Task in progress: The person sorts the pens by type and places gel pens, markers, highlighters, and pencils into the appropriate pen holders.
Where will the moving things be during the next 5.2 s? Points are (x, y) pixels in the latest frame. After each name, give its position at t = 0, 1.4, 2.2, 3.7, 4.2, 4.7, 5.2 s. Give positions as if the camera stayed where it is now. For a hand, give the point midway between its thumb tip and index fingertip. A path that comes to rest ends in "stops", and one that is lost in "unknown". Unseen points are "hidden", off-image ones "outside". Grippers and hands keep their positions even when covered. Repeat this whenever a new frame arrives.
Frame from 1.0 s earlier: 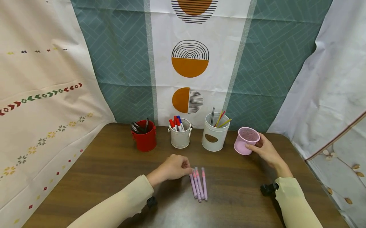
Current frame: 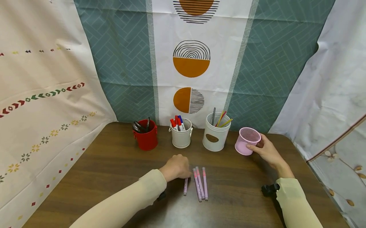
pink highlighter pen: (186, 181) (203, 154) (227, 133) (250, 127) (249, 138) stops
left hand: (184, 174) (202, 152) (227, 132) (250, 124) (246, 121) (236, 136) (203, 164)

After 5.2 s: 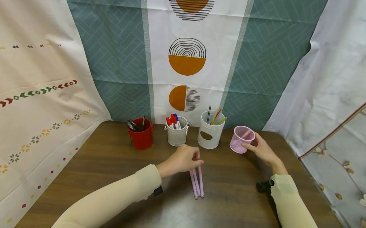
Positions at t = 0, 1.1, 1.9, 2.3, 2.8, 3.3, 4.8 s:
pink highlighter pen: (193, 183) (187, 181) (188, 168) (196, 159) (209, 147) (230, 132) (246, 124)
left hand: (199, 163) (187, 179) (186, 169) (194, 159) (209, 146) (229, 133) (245, 123)

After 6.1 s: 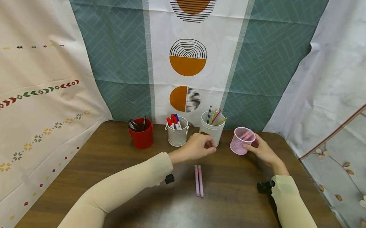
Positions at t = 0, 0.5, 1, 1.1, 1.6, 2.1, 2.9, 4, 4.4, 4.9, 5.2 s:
pink highlighter pen: (197, 181) (197, 181) (197, 180) (198, 180) (193, 175) (192, 169) (210, 151) (235, 129) (240, 124) (243, 125) (244, 126)
left hand: (213, 150) (194, 174) (191, 181) (192, 180) (189, 177) (189, 170) (208, 153) (234, 131) (238, 126) (242, 126) (242, 127)

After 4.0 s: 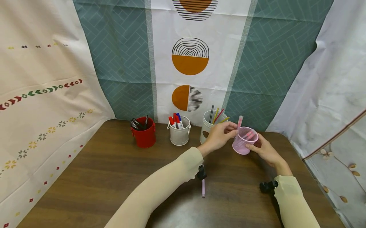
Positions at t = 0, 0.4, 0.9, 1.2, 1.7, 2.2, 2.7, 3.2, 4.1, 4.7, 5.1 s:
pink highlighter pen: (238, 129) (242, 124) (246, 125) (247, 126) hidden hidden hidden hidden hidden hidden hidden
pink highlighter pen: (203, 182) (203, 182) (203, 182) (203, 182) (203, 182) (203, 182) (203, 182) (203, 181) (204, 180) (209, 173) (217, 161)
left hand: (237, 131) (241, 125) (245, 126) (245, 126) (242, 126) (222, 145) (206, 171) (200, 182) (201, 182) (208, 173) (216, 162)

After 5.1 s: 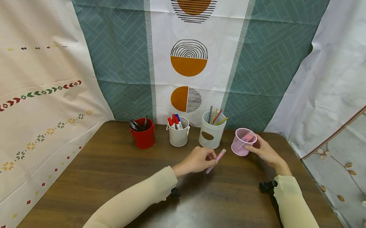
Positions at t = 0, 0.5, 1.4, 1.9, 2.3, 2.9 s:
pink highlighter pen: (216, 161) (226, 146) (239, 129) (245, 127) (245, 128) hidden
left hand: (215, 162) (224, 146) (239, 127) (244, 125) (245, 123) (237, 129)

